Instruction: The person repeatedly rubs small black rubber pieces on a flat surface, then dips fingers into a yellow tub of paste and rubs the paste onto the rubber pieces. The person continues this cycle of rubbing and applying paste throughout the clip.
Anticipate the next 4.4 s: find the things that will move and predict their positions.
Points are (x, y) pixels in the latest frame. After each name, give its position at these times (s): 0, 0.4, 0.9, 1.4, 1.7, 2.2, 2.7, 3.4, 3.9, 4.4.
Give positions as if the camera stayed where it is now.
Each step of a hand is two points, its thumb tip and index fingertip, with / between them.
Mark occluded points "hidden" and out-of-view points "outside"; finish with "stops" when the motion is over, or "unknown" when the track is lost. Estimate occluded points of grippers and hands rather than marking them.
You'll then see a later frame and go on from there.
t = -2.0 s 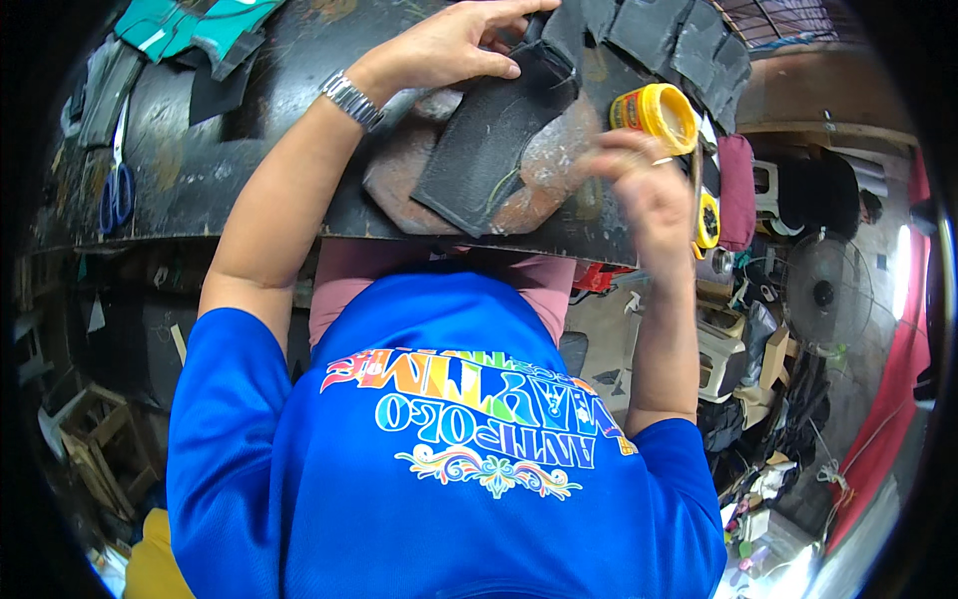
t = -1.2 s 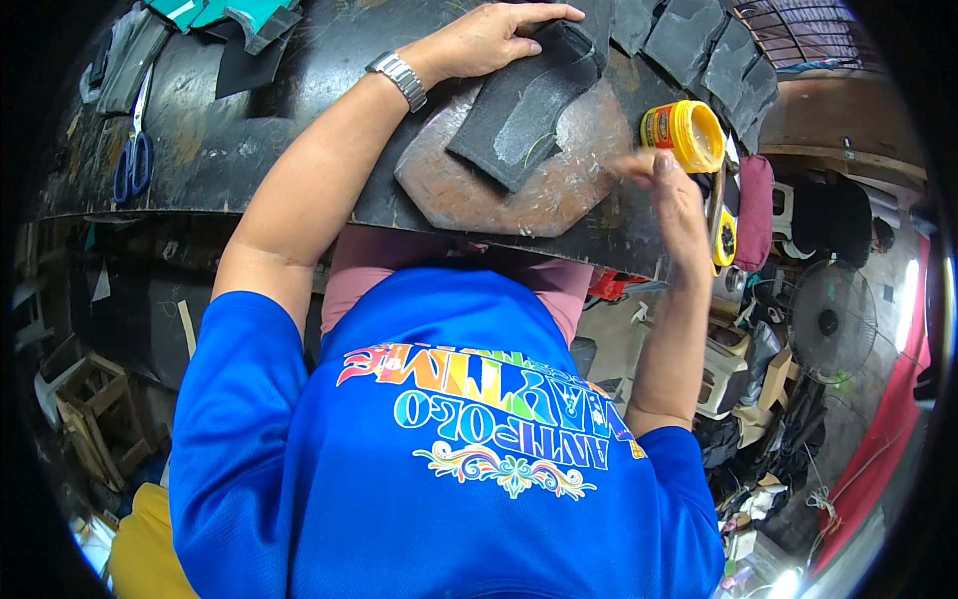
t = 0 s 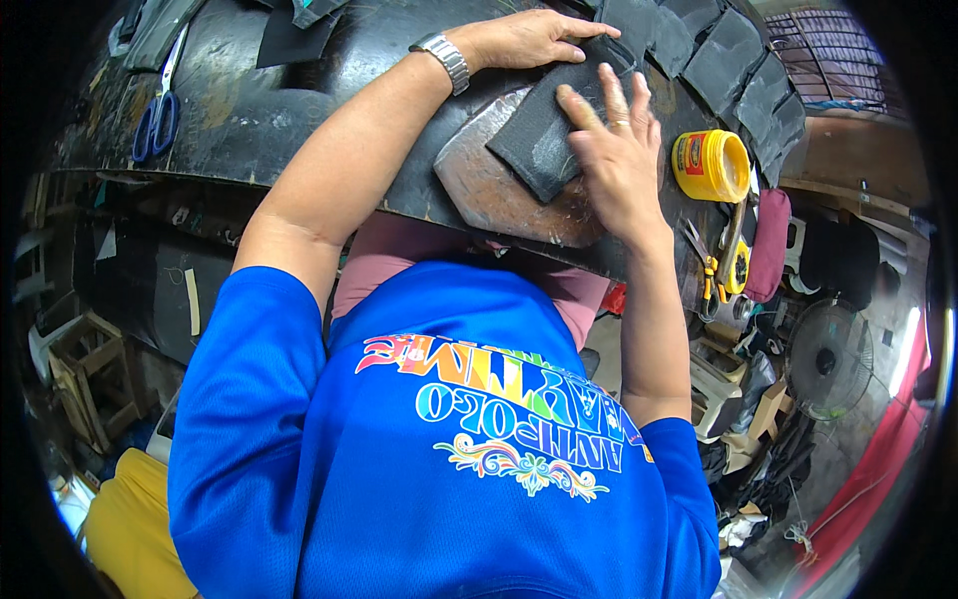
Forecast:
black rubber shoe piece: (557, 117) (563, 104) (568, 105) (571, 95) (567, 100) (569, 111) (566, 109) (564, 115) (575, 111) (601, 98)
left hand: (580, 59)/(620, 32) (577, 57)/(614, 30) (577, 56)/(615, 29) (579, 55)/(616, 30) (580, 56)/(617, 31) (576, 56)/(613, 29) (577, 57)/(613, 29) (580, 59)/(616, 29) (569, 80)/(619, 45) (591, 71)/(629, 20)
right hand: (561, 137)/(566, 91) (526, 175)/(523, 113) (607, 213)/(533, 160) (508, 181)/(512, 119) (521, 230)/(504, 166) (602, 227)/(568, 197) (518, 265)/(545, 191) unknown

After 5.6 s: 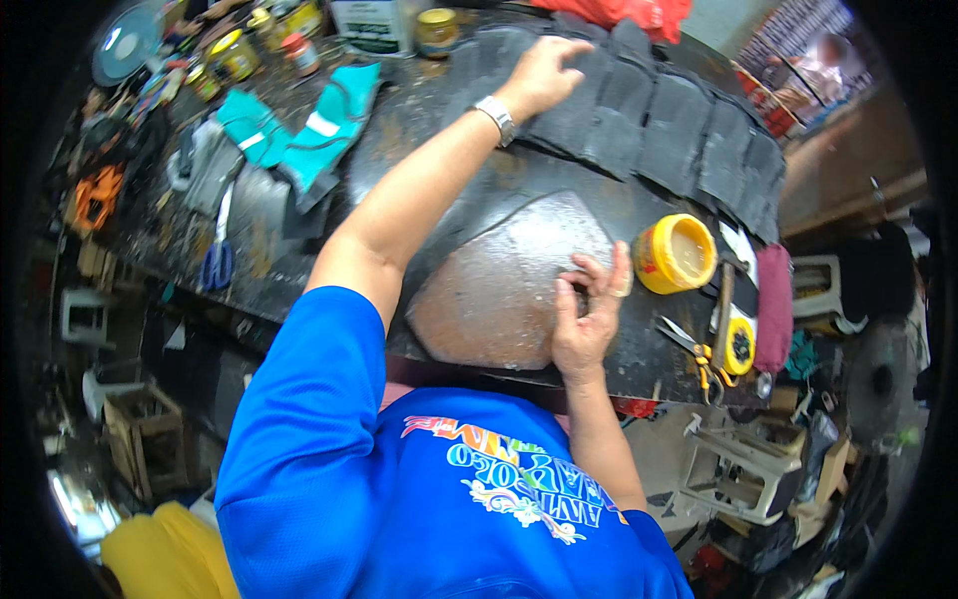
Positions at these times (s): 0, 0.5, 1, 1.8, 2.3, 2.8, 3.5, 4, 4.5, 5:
black rubber shoe piece: (557, 105) (470, 143) stops
black and teal shoe piece: (332, 127) (331, 117) (400, 133) (482, 277) (467, 298) (467, 305) (459, 305) (448, 316) stops
left hand: (576, 76)/(586, 49) (347, 155)/(323, 125) (364, 161)/(380, 129) (511, 217)/(510, 208) (488, 262)/(501, 229) (523, 277)/(548, 246) (473, 261)/(491, 237) (473, 265)/(489, 251) (470, 279)/(480, 264) (469, 281)/(478, 265)
right hand: (560, 287)/(622, 244) (563, 281)/(621, 238) (702, 259)/(715, 233) (674, 270)/(694, 311) (587, 283)/(580, 256) (557, 292)/(605, 246) (474, 353)/(492, 280) (702, 234)/(696, 231) (673, 265)/(688, 314) (535, 285)/(573, 234)

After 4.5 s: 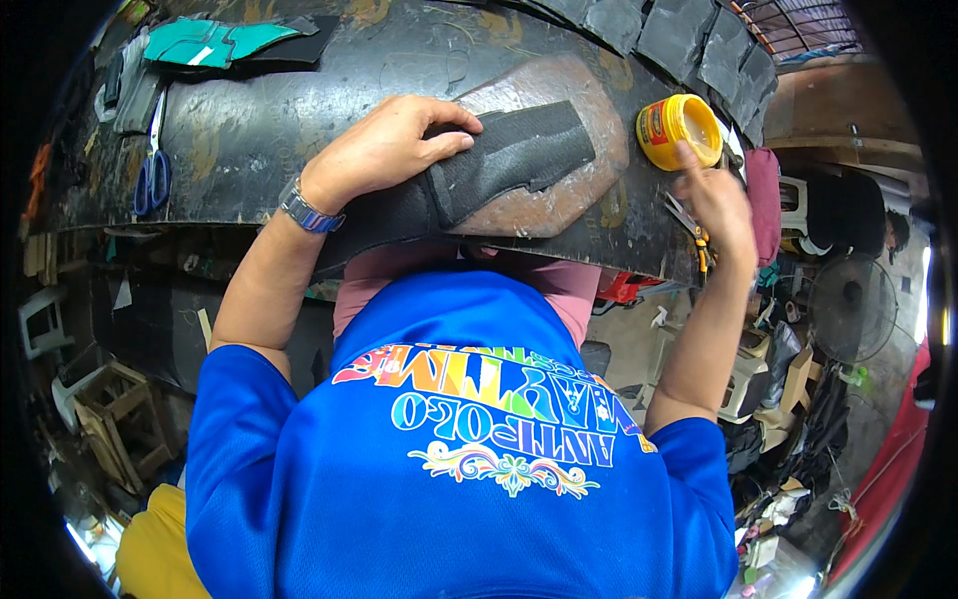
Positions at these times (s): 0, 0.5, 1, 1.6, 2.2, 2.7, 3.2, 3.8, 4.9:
black and teal shoe piece: (446, 183) (445, 185) (445, 187) (460, 154) (492, 139) (487, 183) (466, 157) (461, 139) (467, 183)
left hand: (465, 140)/(473, 126) (464, 143)/(471, 127) (463, 142)/(471, 128) (486, 99)/(472, 90) (499, 64)/(516, 60) (494, 81)/(525, 85) (459, 75)/(481, 82) (418, 74)/(455, 77) (432, 228)/(463, 171)
right hand: (678, 144)/(686, 197) (532, 152)/(572, 102) (502, 178)/(508, 119) (687, 114)/(694, 129) (710, 154)/(655, 146) (545, 186)/(551, 96) (628, 233)/(556, 177) (574, 168)/(567, 115) (590, 160)/(576, 135)

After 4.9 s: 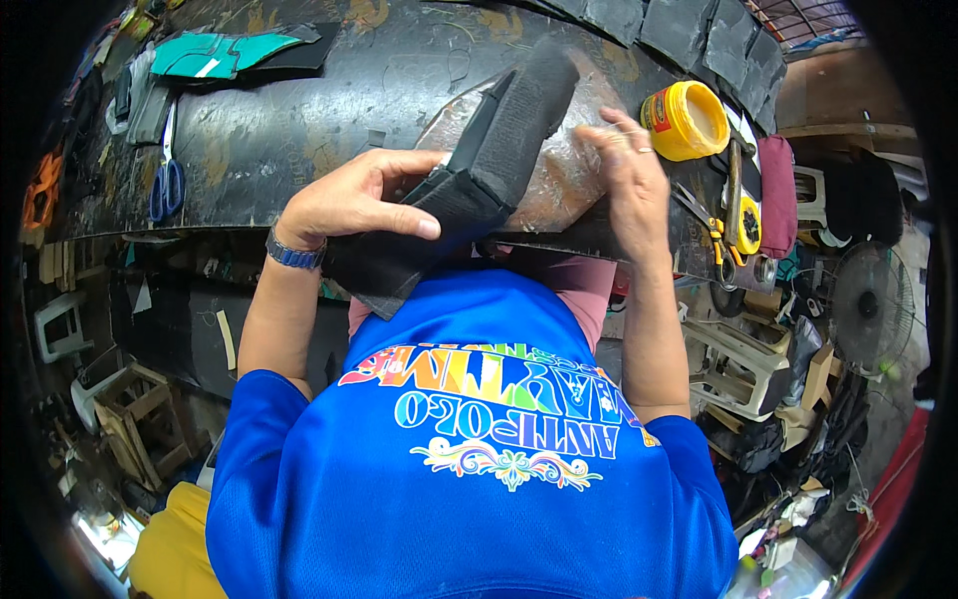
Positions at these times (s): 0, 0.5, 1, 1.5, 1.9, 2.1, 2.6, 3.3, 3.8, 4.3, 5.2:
black and teal shoe piece: (472, 180) (475, 180) (485, 168) (545, 71) (516, 86) (514, 88) (513, 95) (505, 96) (509, 84) stops
left hand: (437, 225)/(469, 168) (467, 101)/(497, 96) (476, 116)/(496, 106) (545, 38)/(559, 14) (512, 42)/(518, 18) (518, 47)/(521, 20) (510, 48)/(520, 18) (508, 45)/(521, 30) (509, 36)/(522, 20) (508, 43)/(522, 30) (506, 40)/(513, 30)
right hand: (595, 152)/(581, 127) (554, 178)/(506, 123) (533, 230)/(491, 216) (702, 93)/(710, 118) (711, 131)/(722, 184) (616, 141)/(579, 138) unknown

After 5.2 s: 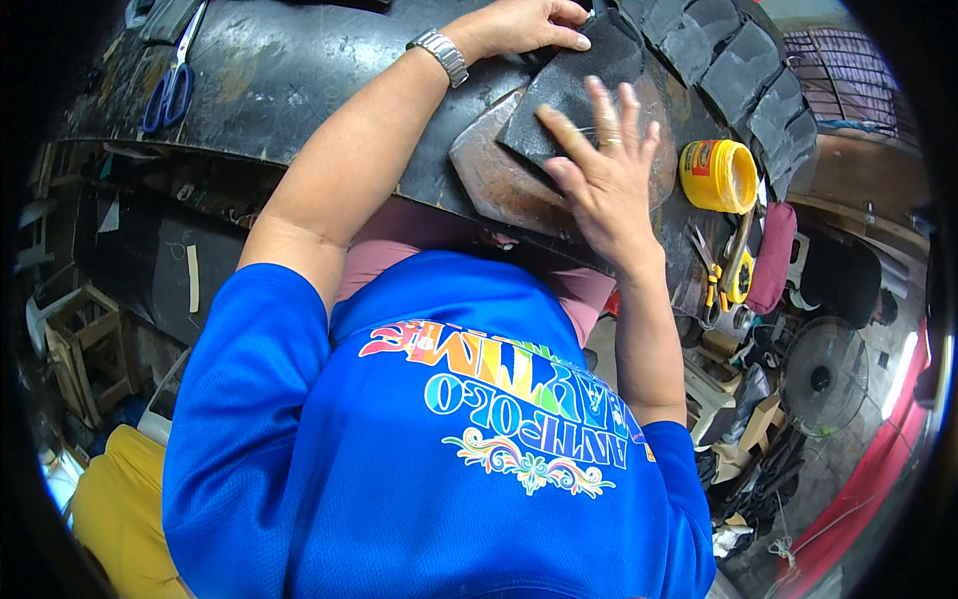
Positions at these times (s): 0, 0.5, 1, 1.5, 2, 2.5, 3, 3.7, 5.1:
black and teal shoe piece: (576, 87) (571, 93) (576, 101) (573, 103) (572, 99) (587, 79) (611, 77) outside outside
left hand: (587, 43)/(593, 34) (587, 45)/(591, 33) (585, 45)/(584, 34) (587, 46)/(583, 33) (589, 45)/(587, 33) (580, 50)/(578, 34) (591, 64)/(599, 34) outside outside
right hand: (534, 171)/(538, 118) (547, 224)/(538, 177) (760, 170)/(753, 180) (710, 210)/(700, 180) (507, 241)/(564, 162) (459, 193)/(515, 112) (564, 199)/(580, 150) (640, 195)/(698, 180) (636, 197)/(701, 181)

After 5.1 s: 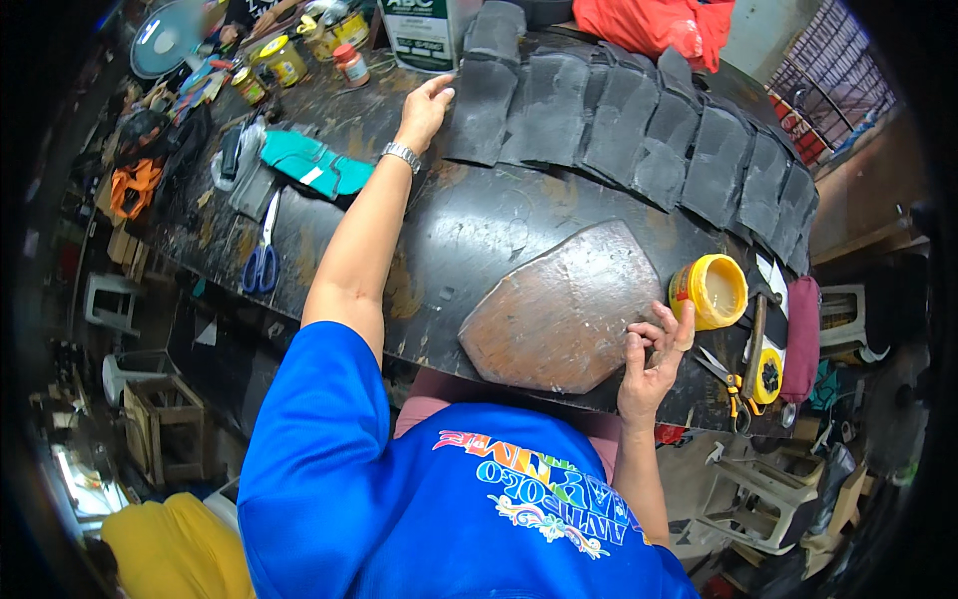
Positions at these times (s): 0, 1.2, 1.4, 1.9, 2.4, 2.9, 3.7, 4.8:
black and teal shoe piece: (485, 90) (468, 184) (468, 184) (468, 184) hidden hidden hidden hidden
black and teal shoe piece: (317, 165) (521, 301) (518, 304) (504, 330) stops
left hand: (450, 94)/(450, 80) (531, 256)/(539, 237) (548, 260)/(540, 231) (521, 307)/(520, 266) (518, 304)/(529, 270) stops
right hand: (630, 337)/(689, 302) (728, 246)/(735, 278) (762, 240)/(757, 251) (632, 320)/(619, 305) (581, 327)/(633, 278) (538, 369)/(548, 307) (567, 308)/(606, 257) (689, 312)/(701, 339)

